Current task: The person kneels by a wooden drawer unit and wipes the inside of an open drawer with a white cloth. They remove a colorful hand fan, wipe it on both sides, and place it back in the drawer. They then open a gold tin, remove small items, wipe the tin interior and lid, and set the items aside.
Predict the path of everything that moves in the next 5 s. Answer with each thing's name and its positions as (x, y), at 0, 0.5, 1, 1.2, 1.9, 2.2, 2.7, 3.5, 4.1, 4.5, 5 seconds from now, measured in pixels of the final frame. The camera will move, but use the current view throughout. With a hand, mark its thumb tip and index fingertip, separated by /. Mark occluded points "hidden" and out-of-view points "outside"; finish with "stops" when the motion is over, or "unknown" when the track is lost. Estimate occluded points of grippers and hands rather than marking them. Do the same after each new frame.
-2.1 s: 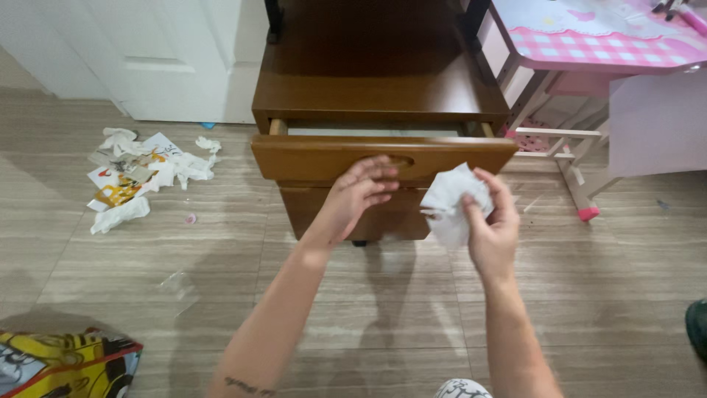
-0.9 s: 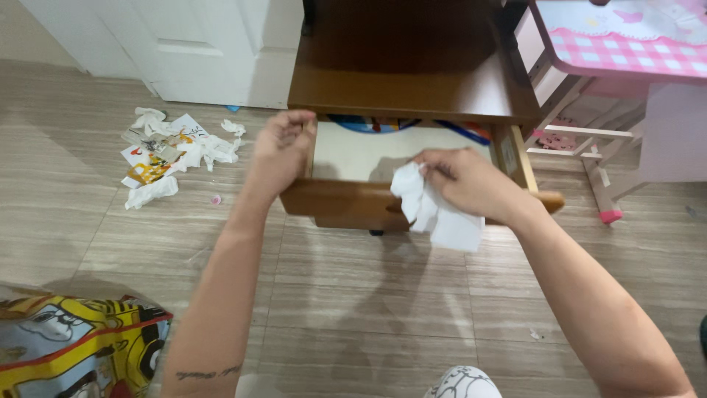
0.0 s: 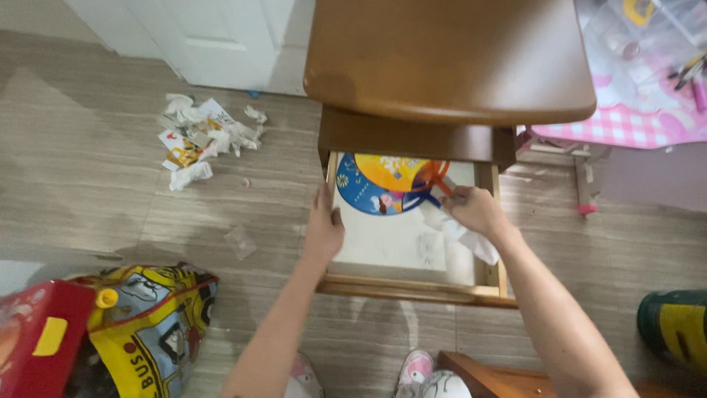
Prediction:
wooden drawer: (411, 230) (399, 254) stops
white wiping cloth: (458, 230) (449, 205) (440, 235) (441, 272) (437, 286) (434, 287) (448, 279) (574, 296) (542, 333) (527, 259) (615, 115)
stack of colorful hand fans: (392, 179) (390, 181) (393, 189) (394, 194) (394, 206) (394, 204) (392, 206) (369, 158) (289, 127) (265, 72) outside
left hand: (336, 210)/(324, 183) (355, 227)/(329, 204) (355, 234)/(328, 211) (355, 239)/(327, 216) (355, 251)/(324, 226) (354, 254)/(321, 229) (338, 252)/(308, 237) (285, 186)/(265, 167) (197, 168)/(191, 127) (175, 108)/(166, 75) (276, 17)/outside
right hand: (446, 202)/(453, 199) (436, 217)/(451, 200) (426, 240)/(440, 232) (429, 249)/(439, 237) (426, 269)/(431, 267) (425, 272)/(431, 267) (434, 274)/(439, 267) (518, 262)/(502, 254) (473, 287)/(459, 260) (458, 219)/(446, 194) (574, 91)/(551, 79)

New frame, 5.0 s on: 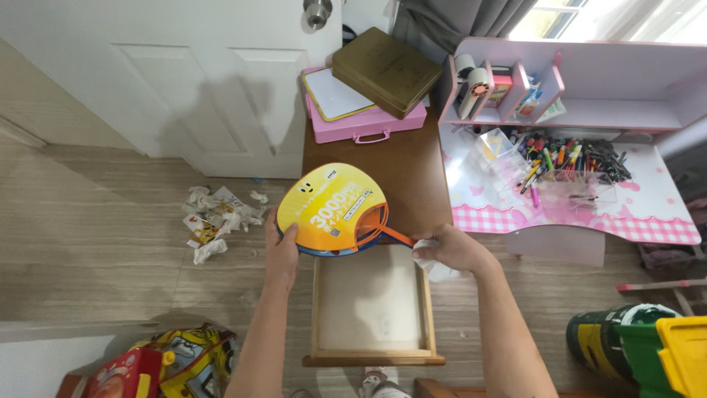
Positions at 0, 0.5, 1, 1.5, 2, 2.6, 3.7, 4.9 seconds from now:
white wiping cloth: (435, 263) (444, 243) (427, 242) (416, 240) (375, 271) (344, 336) (387, 311) (389, 285)
stack of colorful hand fans: (334, 209) (390, 168) (393, 169) (392, 171) (398, 171) stops
left hand: (294, 225)/(279, 208) (320, 211)/(306, 204) (317, 216)/(310, 208) (325, 221)/(320, 213) (341, 263)/(319, 233) (323, 336)/(302, 286) (324, 304)/(320, 286) (326, 294)/(324, 283)
right hand: (417, 256)/(414, 242) (435, 222)/(441, 213) (419, 225)/(427, 215) (423, 218)/(417, 203) (396, 266)/(390, 219) (376, 323)/(381, 275) (394, 302)/(394, 283) (391, 287)/(392, 270)

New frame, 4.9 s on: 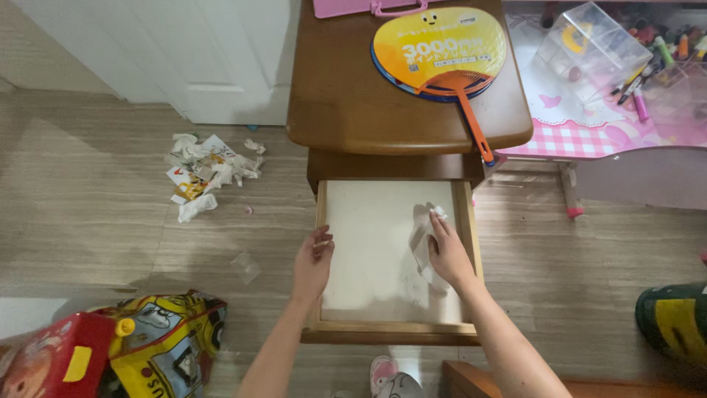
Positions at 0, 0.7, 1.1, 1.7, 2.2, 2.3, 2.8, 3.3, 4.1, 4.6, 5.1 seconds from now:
white wiping cloth: (429, 235) (434, 205) (425, 202) (431, 200) (432, 178) (430, 179) hidden hidden (381, 201) (350, 229) (447, 192)
left hand: (330, 245)/(328, 229) (345, 208)/(311, 185) (345, 210)/(321, 185) (342, 211)/(322, 184) (340, 213)/(323, 185) (338, 213)/(322, 184) (337, 215)/(322, 184) (334, 213)/(320, 183) (334, 207)/(320, 181) (333, 213)/(318, 183) (346, 195)/(330, 169)
right hand: (432, 239)/(433, 213) (421, 223)/(423, 199) (418, 215)/(429, 194) (415, 217)/(433, 197) (424, 191)/(441, 173) (424, 184)/(443, 167) (418, 165)/(431, 163) (387, 162)/(399, 157) (331, 200)/(329, 175) (361, 250)/(341, 241) (427, 209)/(449, 191)

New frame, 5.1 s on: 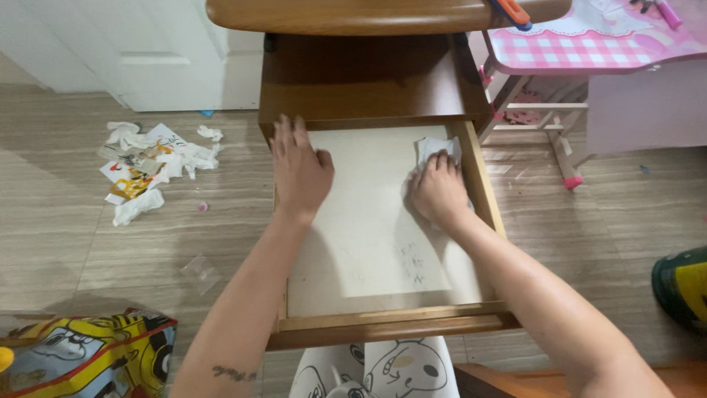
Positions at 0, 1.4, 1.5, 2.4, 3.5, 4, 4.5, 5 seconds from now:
white wiping cloth: (437, 151) (449, 146) (448, 146) (352, 141) (387, 146) (407, 137) (313, 154) (324, 219)
left hand: (316, 151)/(293, 119) (312, 153)/(280, 125) (311, 154)/(278, 126) (305, 148)/(276, 124) (308, 143)/(278, 121) (305, 143)/(276, 122) (289, 143)/(273, 124) (294, 158)/(277, 144)
right hand: (417, 174)/(440, 152) (396, 119)/(413, 115) (395, 118)/(413, 115) (295, 138)/(296, 122) (399, 164)/(396, 150) (377, 154)/(402, 131) (299, 204)/(300, 168) (343, 225)/(316, 221)

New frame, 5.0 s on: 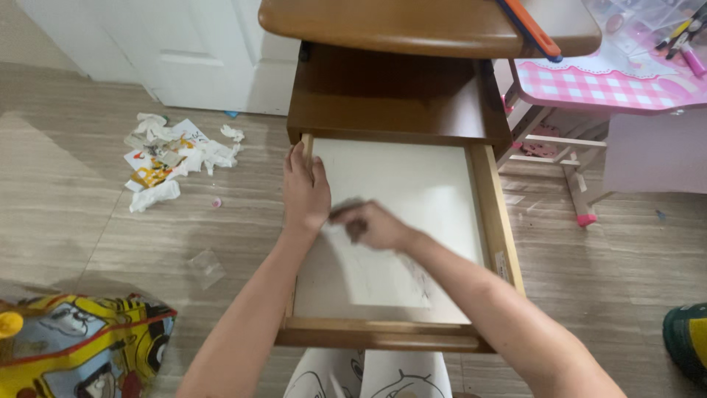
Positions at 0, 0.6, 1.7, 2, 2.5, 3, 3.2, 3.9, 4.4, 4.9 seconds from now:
white wiping cloth: (337, 221) (466, 177) (494, 300) (493, 307) (416, 303) (312, 296) (319, 278) (345, 214) (461, 265) (393, 259)
left hand: (315, 157)/(299, 142) (325, 175)/(305, 158) (327, 176)/(313, 158) (314, 177)/(307, 163) (309, 221)/(311, 202) (297, 221)/(302, 201) (296, 223)/(302, 203) (296, 224)/(304, 206) stops
right hand: (356, 229)/(329, 222) (463, 200)/(466, 191) (499, 287)/(498, 286) (497, 303)/(498, 302) (408, 306)/(395, 298) (318, 298)/(317, 291) (309, 295)/(310, 289) (346, 212)/(349, 203) (477, 304)/(479, 278) (396, 304)/(407, 253)

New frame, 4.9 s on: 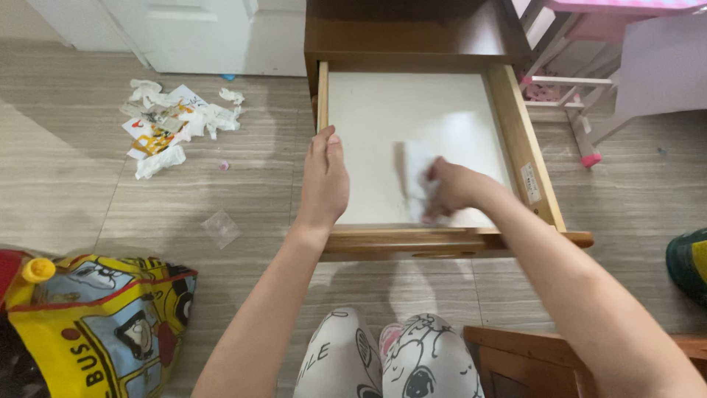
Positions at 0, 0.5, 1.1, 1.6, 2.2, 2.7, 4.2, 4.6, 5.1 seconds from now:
white wiping cloth: (418, 181) (362, 151) (486, 143) (431, 139) (356, 134) (343, 83) (373, 143) (348, 192) (343, 190)
left hand: (332, 139)/(333, 129) (340, 144)/(338, 130) (341, 146)/(337, 132) (330, 138)/(333, 131) (319, 137)/(325, 129) stops
right hand: (425, 221)/(431, 178) (366, 158)/(367, 141) (484, 148)/(489, 132) (423, 171)/(432, 128) (362, 139)/(350, 117) (358, 112)/(344, 96) (404, 166)/(384, 153) (362, 204)/(339, 183) (343, 221)/(331, 197)

